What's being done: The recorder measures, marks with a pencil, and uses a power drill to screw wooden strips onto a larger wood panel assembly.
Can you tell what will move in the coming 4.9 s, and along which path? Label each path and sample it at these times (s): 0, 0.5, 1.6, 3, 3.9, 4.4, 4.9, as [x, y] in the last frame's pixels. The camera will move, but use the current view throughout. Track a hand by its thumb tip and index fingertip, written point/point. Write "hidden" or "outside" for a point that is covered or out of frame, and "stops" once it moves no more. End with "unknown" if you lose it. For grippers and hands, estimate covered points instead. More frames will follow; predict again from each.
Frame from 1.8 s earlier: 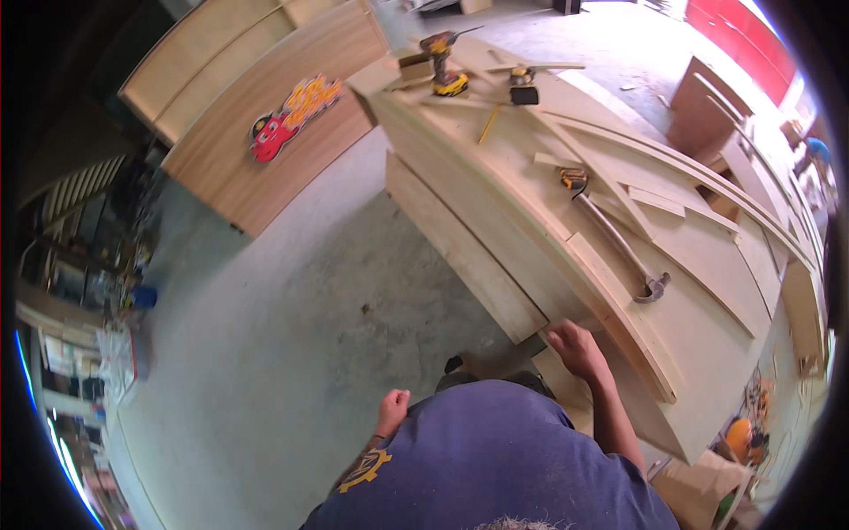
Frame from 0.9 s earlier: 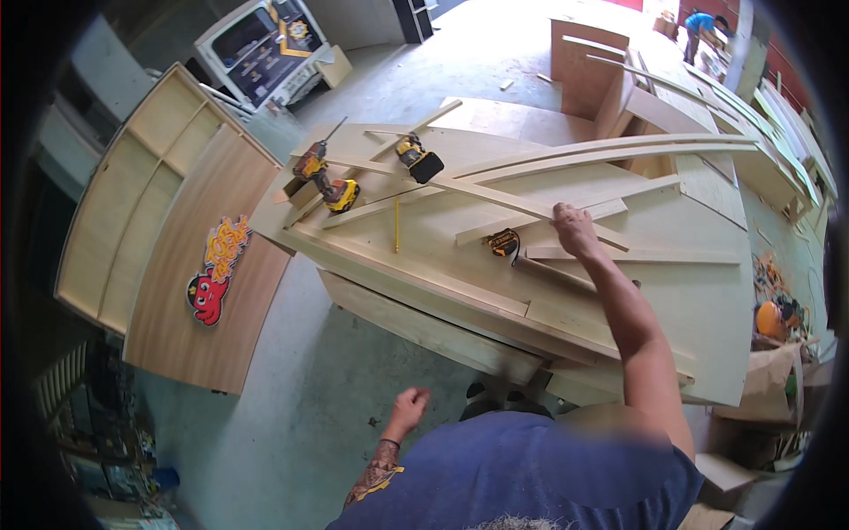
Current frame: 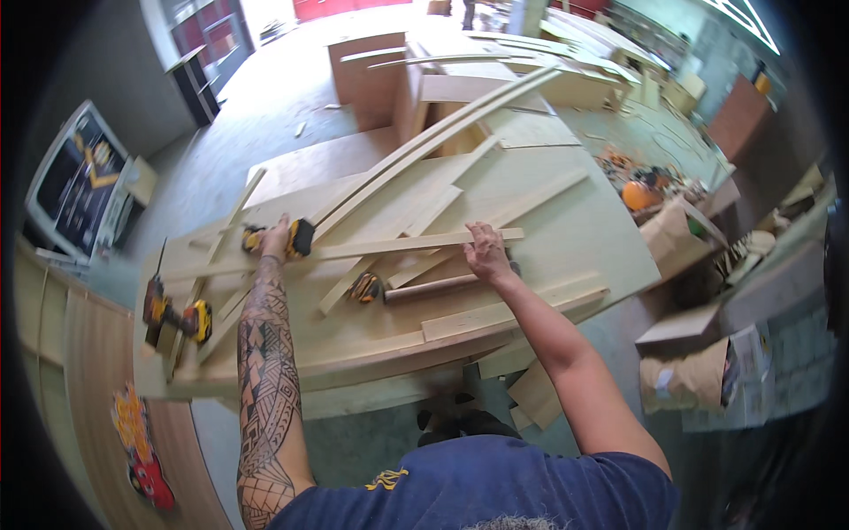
yellow and black oscillating multi-tool: [277, 238] [257, 251] [549, 425] [579, 377] [640, 331] [655, 331] [658, 321]
wide flat plywood strip: [504, 311] [505, 306] [588, 214] stops
medium narrow plywood strip: [501, 219] [501, 219] [495, 216] [583, 290] [635, 256] [624, 263] [634, 259]
left hand: [287, 216]/[276, 228] [240, 254]/[245, 241] [524, 437]/[494, 438] [556, 405]/[519, 404] [606, 377]/[577, 324] [623, 361]/[617, 309] [627, 354]/[616, 304]
right hand: [471, 242]/[474, 226] [566, 276]/[569, 263] [510, 208]/[501, 200] [581, 290]/[574, 285] [651, 299]/[650, 300] [633, 317]/[635, 310] [633, 321]/[631, 319]

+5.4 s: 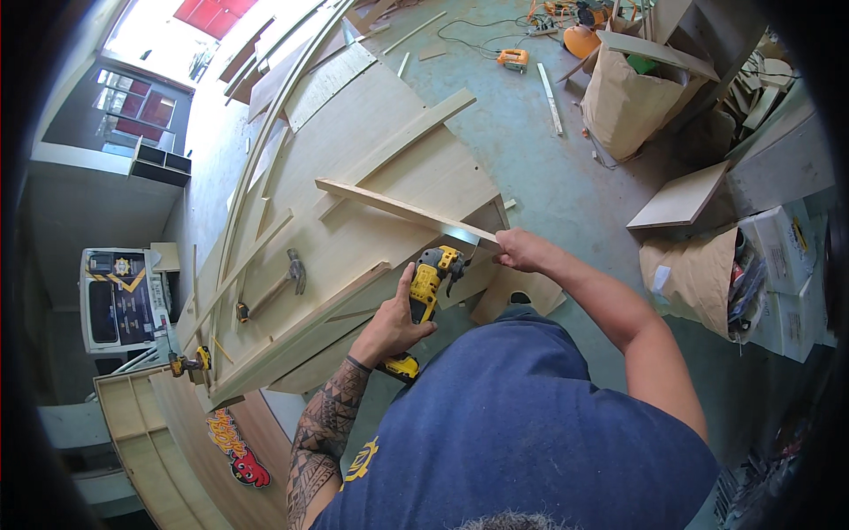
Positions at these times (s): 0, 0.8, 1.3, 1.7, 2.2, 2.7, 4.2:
yellow and black oscillating multi-tool: [423, 298] [422, 292] [427, 289] [391, 265] [306, 214] [306, 206] [306, 206]
medium narrow plywood strip: [401, 208] [401, 203] [402, 204] [393, 201] [393, 201] [383, 175] [312, 309]
short plywood offcut: hidden hidden [576, 286] [551, 251] [548, 248] stops
left hand: [434, 326]/[408, 263] [432, 321]/[409, 257] [438, 320]/[415, 260] [415, 296]/[364, 239] [319, 211]/[287, 210] [327, 276]/[310, 262] [306, 331]/[296, 315]
right hand: [496, 261]/[503, 249] [497, 260]/[504, 250] [498, 277]/[504, 267] [552, 256]/[557, 249] [506, 238]/[509, 213] [488, 201]/[473, 183] [336, 313]/[319, 297]

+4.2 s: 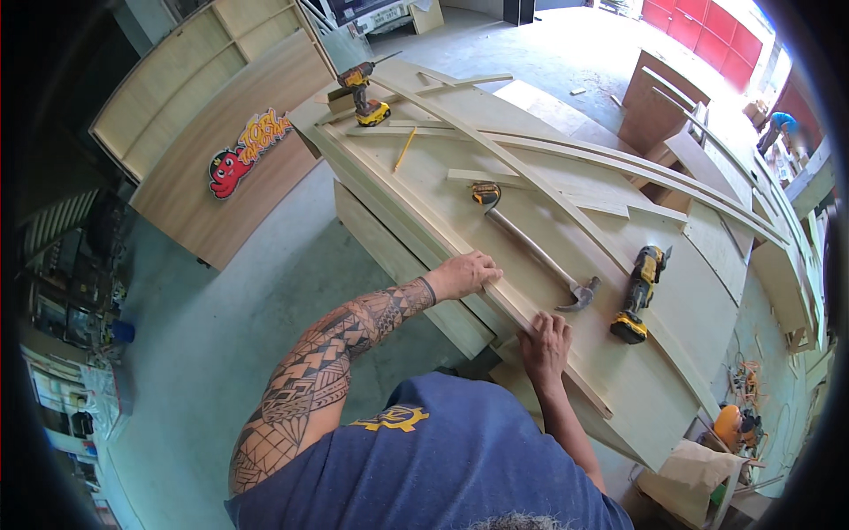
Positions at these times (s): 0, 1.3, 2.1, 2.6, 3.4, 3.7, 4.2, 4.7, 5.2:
red and yellow impact driver: [361, 93] [361, 93] [361, 93] [365, 96] [356, 202] [390, 284] [368, 342] [371, 362] [394, 354]
medium narrow plywood strip: [531, 315] [550, 341] [542, 330] [542, 330] [542, 330] [542, 330] [542, 330] [542, 330] [533, 311]
small dark screw: hidden hidden hidden hidden [511, 244] [506, 266] [475, 305] [463, 296] [466, 287]
left hand: [483, 290]/[500, 274] [352, 107]/[350, 106] [343, 97]/[347, 90] [370, 100]/[373, 95] [360, 207]/[365, 192] [399, 301]/[403, 289] [386, 356]/[383, 342] [385, 367]/[394, 359] [411, 355]/[416, 350]
right hand: [525, 336]/[541, 315] [528, 340]/[540, 328] [408, 162]/[401, 167] [396, 182]/[396, 182] [517, 247]/[511, 243] [516, 266]/[507, 265] [483, 302]/[476, 302] [471, 306]/[469, 312] [500, 294]/[514, 279]

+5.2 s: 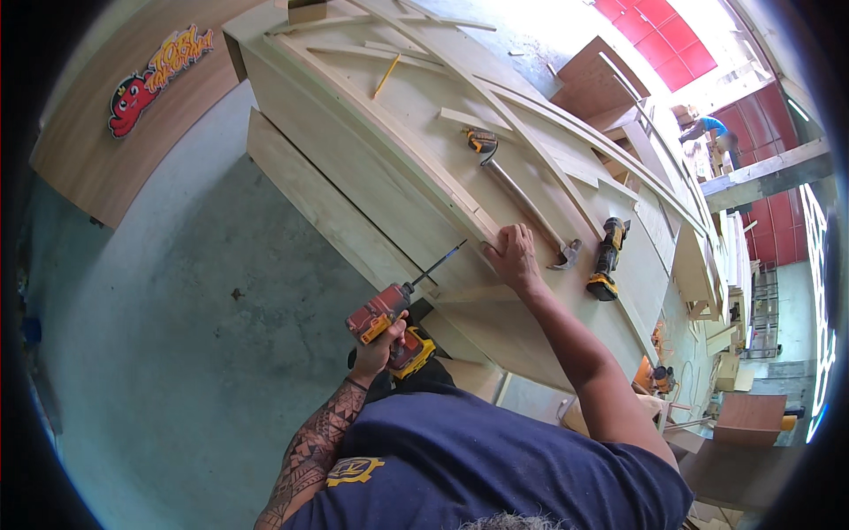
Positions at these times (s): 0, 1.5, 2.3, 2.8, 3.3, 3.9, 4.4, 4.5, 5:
red and yellow impact driver: [386, 323] [412, 323] [405, 316] [331, 357] [370, 380] [460, 418] [481, 424] [486, 422] [500, 421]
medium narrow plywood strip: [524, 269] [521, 265] [520, 262] [542, 293] stops
small dark screw: hidden hidden hidden hidden [496, 323] [541, 342] [545, 343] stops
left hand: [401, 321]/[403, 314] [428, 320]/[429, 323] [420, 313]/[424, 304] [343, 359]/[345, 344] [381, 391]/[381, 381] [464, 419]/[459, 413] [489, 421]/[484, 417] [496, 421]/[490, 418] [511, 422]/[505, 419]
right hand: [487, 250]/[504, 236] [489, 255]/[503, 237] [486, 251]/[502, 234] [498, 316]/[501, 309] [495, 325]/[487, 325] [544, 343]/[538, 343] [548, 343]/[538, 342] [552, 342]/[542, 341] [555, 342]/[546, 342]

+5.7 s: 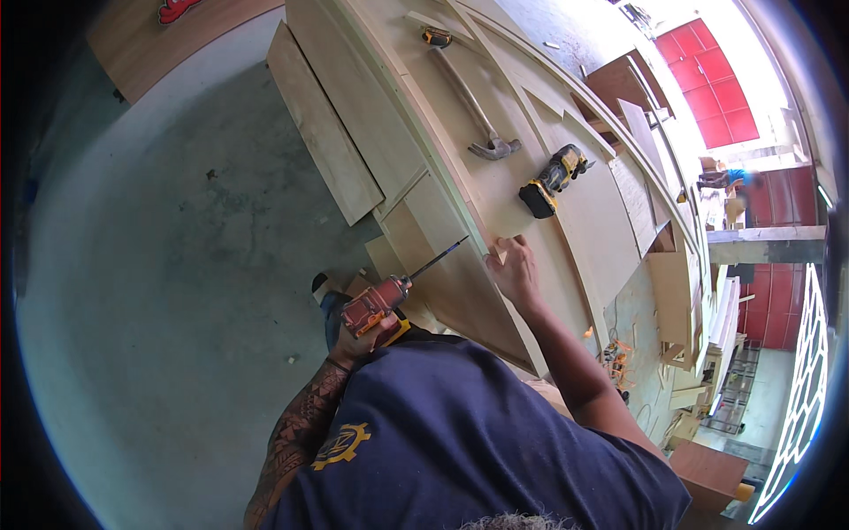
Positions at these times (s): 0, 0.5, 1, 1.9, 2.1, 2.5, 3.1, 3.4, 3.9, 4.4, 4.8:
red and yellow impact driver: [377, 309] [392, 310] [391, 311] [398, 303] [401, 301] [380, 290] [298, 255] [287, 245] [274, 234] [280, 239] [285, 244]
medium narrow plywood strip: [462, 179] [462, 178] [460, 174] [462, 175] [462, 173] [462, 175] [452, 162] stops
small dark screw: hidden hidden hidden hidden hidden hidden hidden [420, 205] [395, 181] [400, 185] [398, 189]
left hand: [396, 313]/[393, 303] [407, 320]/[405, 304] [410, 319]/[408, 298] [416, 314]/[414, 300] [416, 310]/[415, 300] [397, 301]/[395, 285] [312, 265]/[314, 255] [303, 262]/[301, 250] [288, 246]/[290, 241] [293, 253]/[293, 247] [299, 256]/[299, 245]
right hand: [489, 259]/[500, 241] [489, 260]/[503, 247] [491, 261]/[506, 246] [490, 266]/[504, 250] [491, 265]/[504, 250] [486, 267]/[499, 247] [458, 227]/[456, 219] [425, 203]/[427, 205] [402, 178]/[398, 177] [403, 183]/[396, 181] [404, 187]/[394, 185]

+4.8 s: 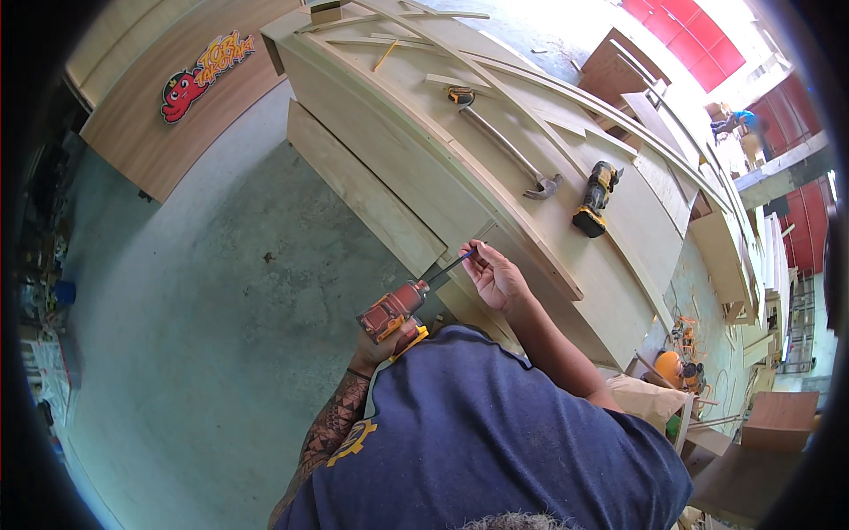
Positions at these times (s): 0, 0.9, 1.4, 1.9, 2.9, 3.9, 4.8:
red and yellow impact driver: [395, 314] [428, 293] [441, 292] [442, 291] [435, 278] hidden hidden
medium narrow plywood strip: [515, 215] [515, 215] [502, 197] [502, 193] [496, 207] stops
small dark screw: [479, 246] [490, 216] [499, 216] [501, 218] hidden hidden hidden
left hand: [411, 322]/[407, 313] [442, 293]/[445, 288] [452, 290]/[456, 287] [457, 290]/[459, 292] [448, 281]/[447, 275] unknown
right hand: [484, 244]/[475, 244] [507, 230]/[519, 227] [517, 227]/[528, 214] [515, 232]/[524, 218] [518, 228]/[527, 218] [406, 109]/[410, 112] [431, 139]/[425, 136]

